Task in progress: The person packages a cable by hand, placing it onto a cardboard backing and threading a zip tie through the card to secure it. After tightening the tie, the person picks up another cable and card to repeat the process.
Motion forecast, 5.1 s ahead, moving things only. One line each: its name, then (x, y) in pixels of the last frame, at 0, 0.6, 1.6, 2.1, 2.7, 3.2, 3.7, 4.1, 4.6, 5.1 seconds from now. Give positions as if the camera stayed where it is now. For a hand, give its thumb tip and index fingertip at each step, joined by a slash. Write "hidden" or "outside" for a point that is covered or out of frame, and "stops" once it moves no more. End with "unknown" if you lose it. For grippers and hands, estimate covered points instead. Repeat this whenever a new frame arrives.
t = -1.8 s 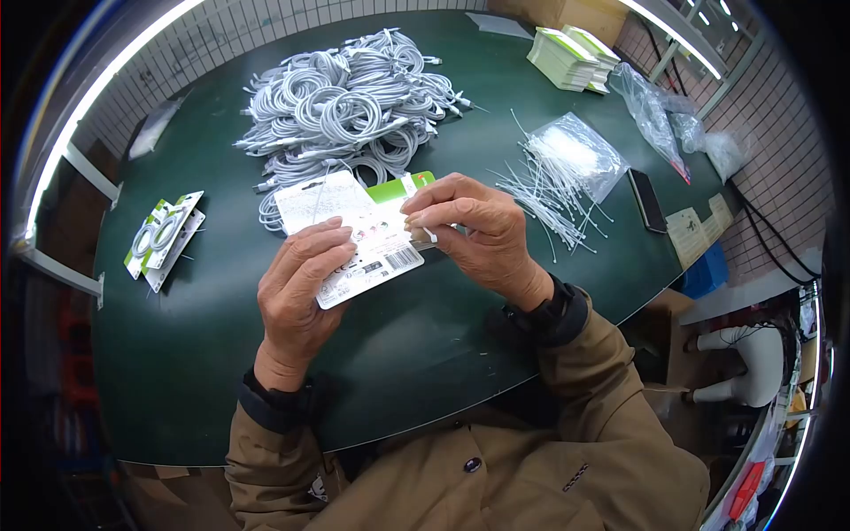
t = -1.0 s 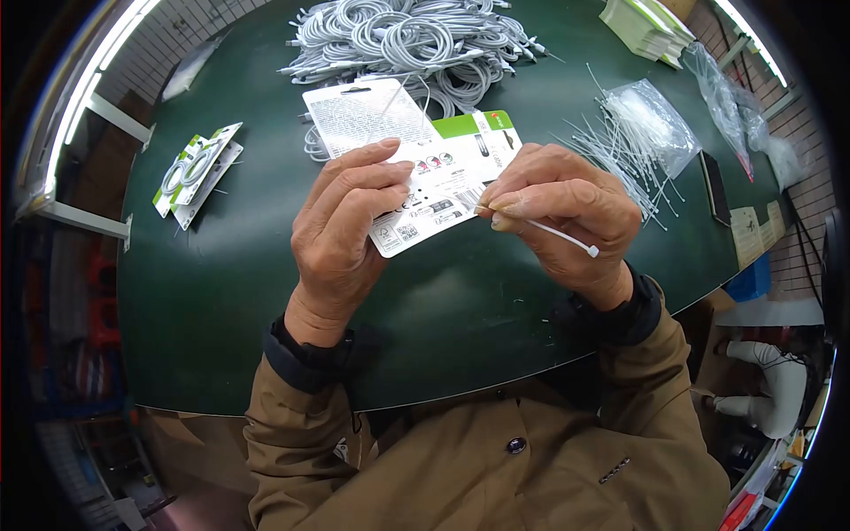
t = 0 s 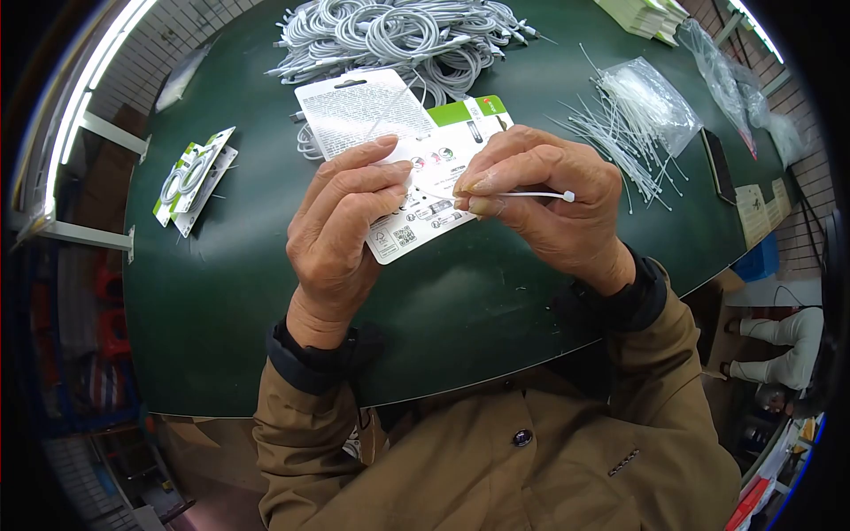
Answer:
green and white backing card: (388, 162) (393, 163) (623, 279) (552, 133) (520, 167) (427, 77) (418, 83) (447, 102) (464, 131) (476, 148)
coiled white cable: hidden hidden (614, 302) (548, 127) (523, 170) (438, 83) (440, 87) (464, 105) (468, 131) (484, 155)
white zip tie: (507, 195) (506, 196) (647, 163) (708, 154) hidden hidden (457, 129) (494, 145) (482, 143) (484, 100)
left hand: (418, 202)/(396, 195) (421, 202)/(399, 195) (659, 235)/(602, 195) (487, 43)/(481, 29) (468, 77)/(474, 69) (414, 75)/(405, 48) (400, 81)/(401, 62) (429, 89)/(427, 71) (448, 108)/(436, 85) (464, 122)/(457, 98)
right hand: (472, 203)/(473, 189) (464, 207)/(470, 191) (709, 328)/(696, 296) (683, 145)/(703, 133) (543, 164)/(547, 144) (472, 84)/(476, 49) (442, 129)/(455, 107) (471, 147)/(498, 127) (472, 125)/(488, 109) (496, 98)/(482, 70)

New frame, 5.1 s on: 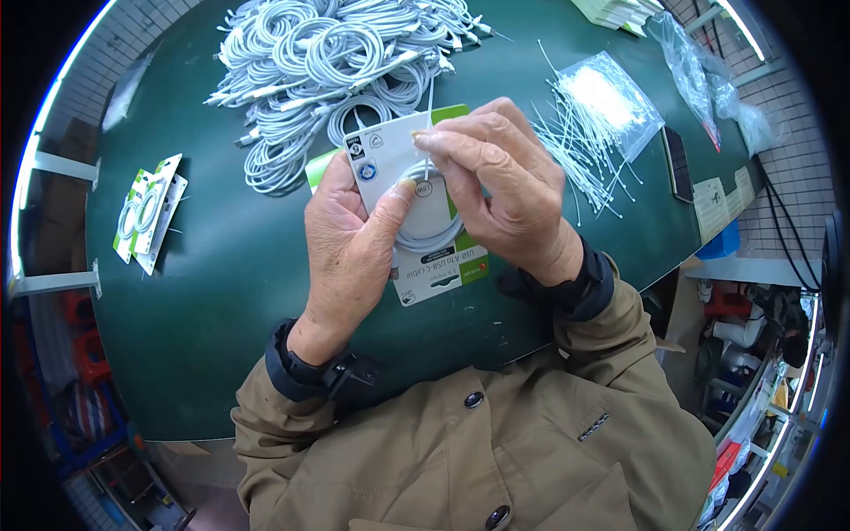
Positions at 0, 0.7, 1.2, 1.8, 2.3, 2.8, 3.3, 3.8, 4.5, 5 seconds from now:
green and white backing card: (420, 206) (417, 205) (414, 199) (418, 200) (415, 186) (414, 199) (415, 207) (461, 227) (459, 228) (456, 238)
coiled white cable: (428, 212) (424, 209) (422, 207) (423, 209) (430, 222) (428, 228) (433, 223) (470, 236) (468, 240) (466, 247)
white zip tie: (426, 165) (419, 172) (424, 183) (427, 182) (431, 183) (435, 183) (440, 184) (459, 216) (463, 215) (458, 209)
left hand: (407, 181)/(400, 148) (408, 190)/(392, 142) (410, 188)/(391, 141) (412, 188)/(393, 143) (417, 189)/(401, 142) (418, 200)/(398, 152) (427, 191)/(411, 153) (454, 219)/(436, 157) (456, 222)/(437, 161) (464, 227)/(444, 170)
right hand: (440, 154)/(424, 139) (444, 211)/(428, 188) (441, 192)/(432, 173) (440, 186)/(433, 169) (441, 174)/(435, 161) (430, 180)/(421, 170) (438, 175)/(433, 164) (463, 150)/(438, 149) (466, 165)/(454, 165) (435, 162)/(437, 163)

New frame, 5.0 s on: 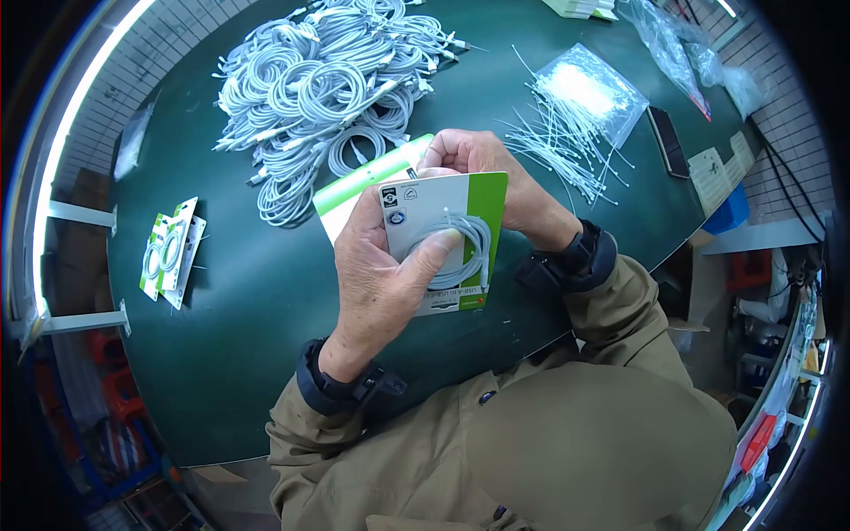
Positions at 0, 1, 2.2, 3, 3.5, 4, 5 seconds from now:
green and white backing card: (445, 244) (404, 203) (416, 188) (400, 202) (395, 215) (388, 222) (385, 229)
coiled white cable: (454, 251) (402, 193) (413, 179) (408, 198) (401, 206) (392, 212) (383, 223)
white zip tie: (448, 219) (398, 147) (401, 134) (390, 167) (393, 168) (390, 169) (382, 180)
left hand: (449, 234)/(426, 186) (374, 190)/(307, 150) (368, 200)/(347, 168) (388, 211)/(381, 191) (393, 213)/(385, 194) (384, 208)/(374, 190) (358, 213)/(335, 190)
right hand: (420, 180)/(424, 180) (411, 174)/(400, 169) (424, 161)/(408, 155) (415, 173)/(420, 135) (418, 177)/(422, 155) (413, 182)/(431, 170) (396, 219)/(405, 156)

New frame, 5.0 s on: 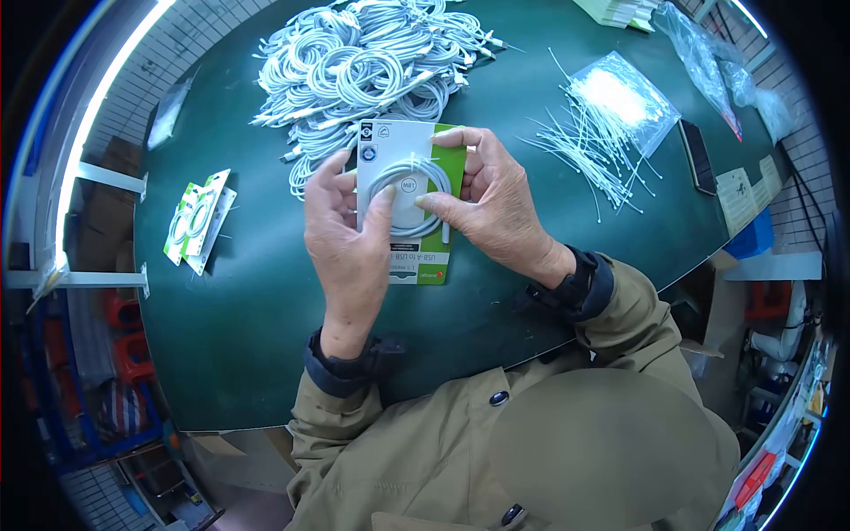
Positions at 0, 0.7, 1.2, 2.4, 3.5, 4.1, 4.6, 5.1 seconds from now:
green and white backing card: (409, 202) (426, 211) (191, 201) (186, 206) stops
coiled white cable: (408, 196) (426, 205) (175, 199) (185, 198) stops
coiled white cable: hidden hidden (304, 172) (237, 169) (373, 174) (446, 204) (459, 115) (406, 174)
left hand: (386, 191)/(366, 167) (385, 221)/(374, 198) (154, 229)/(145, 229) (222, 162)/(225, 163) (376, 176)/(356, 154) (420, 219)/(416, 220) (373, 188)/(357, 159) (361, 190)/(395, 164)
right hand: (423, 200)/(435, 141) (426, 197)/(420, 143) (431, 191)/(422, 163) (428, 209)/(421, 205) (446, 163)/(433, 209) (477, 209)/(424, 184) (494, 116)/(447, 119) (433, 174)/(408, 174)

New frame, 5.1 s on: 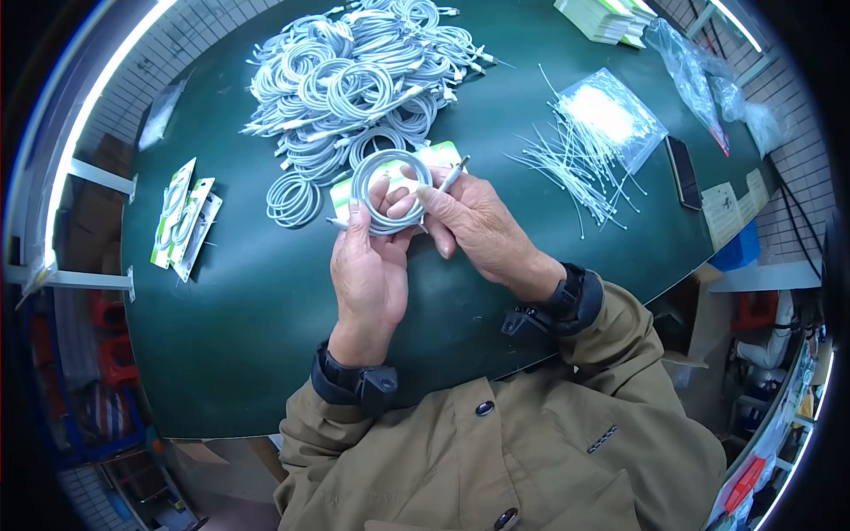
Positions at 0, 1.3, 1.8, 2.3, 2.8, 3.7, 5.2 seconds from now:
coiled white cable: (392, 191) (382, 235) (428, 247) (398, 248) (400, 267) (431, 181) (442, 211)
left hand: (347, 205)/(382, 179) (357, 208)/(372, 192) (363, 210)/(372, 201) (372, 210)/(392, 218) (413, 282)/(411, 236) (461, 239)/(439, 166) (425, 269)/(450, 255)
right hand: (419, 191)/(394, 190) (409, 206)/(381, 216) (415, 221)/(411, 253) (408, 225)/(405, 254) (412, 278)/(435, 288) (440, 180)/(439, 216) (468, 262)/(454, 232)

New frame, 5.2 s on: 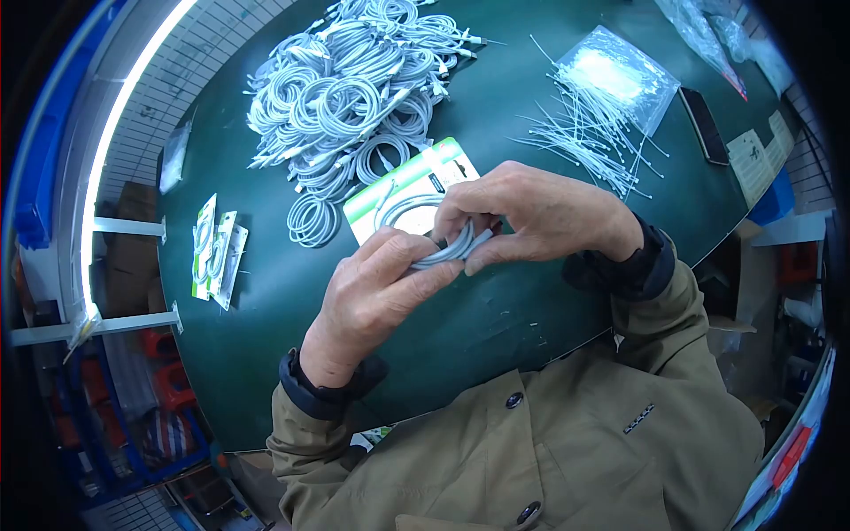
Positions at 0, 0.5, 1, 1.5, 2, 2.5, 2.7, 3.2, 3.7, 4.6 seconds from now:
coiled white cable: (425, 230) (426, 188) (447, 143) (452, 140) (436, 168) (428, 231) (427, 232) (416, 313) (399, 259) (410, 234)
green and white backing card: (409, 190) (409, 190) (409, 190) (427, 196) (414, 214) (463, 266) (436, 283) (423, 330) (398, 271) (421, 239)
left hand: (433, 279)/(452, 264) (430, 233)/(441, 224) (403, 211)/(385, 177) (415, 253)/(401, 174) (386, 281)/(396, 262) (435, 277)/(429, 270) (421, 300)/(410, 295) (407, 338)/(440, 322) (405, 300)/(419, 263) (405, 234)/(405, 221)
right hand: (471, 269)/(453, 241) (457, 225)/(446, 202) (469, 177)/(462, 158) (470, 170)/(464, 154) (464, 206)/(455, 176) (451, 259)/(441, 241) (451, 263)/(444, 247) (460, 336)/(441, 334) (438, 288)/(427, 273) (441, 272)/(427, 250)

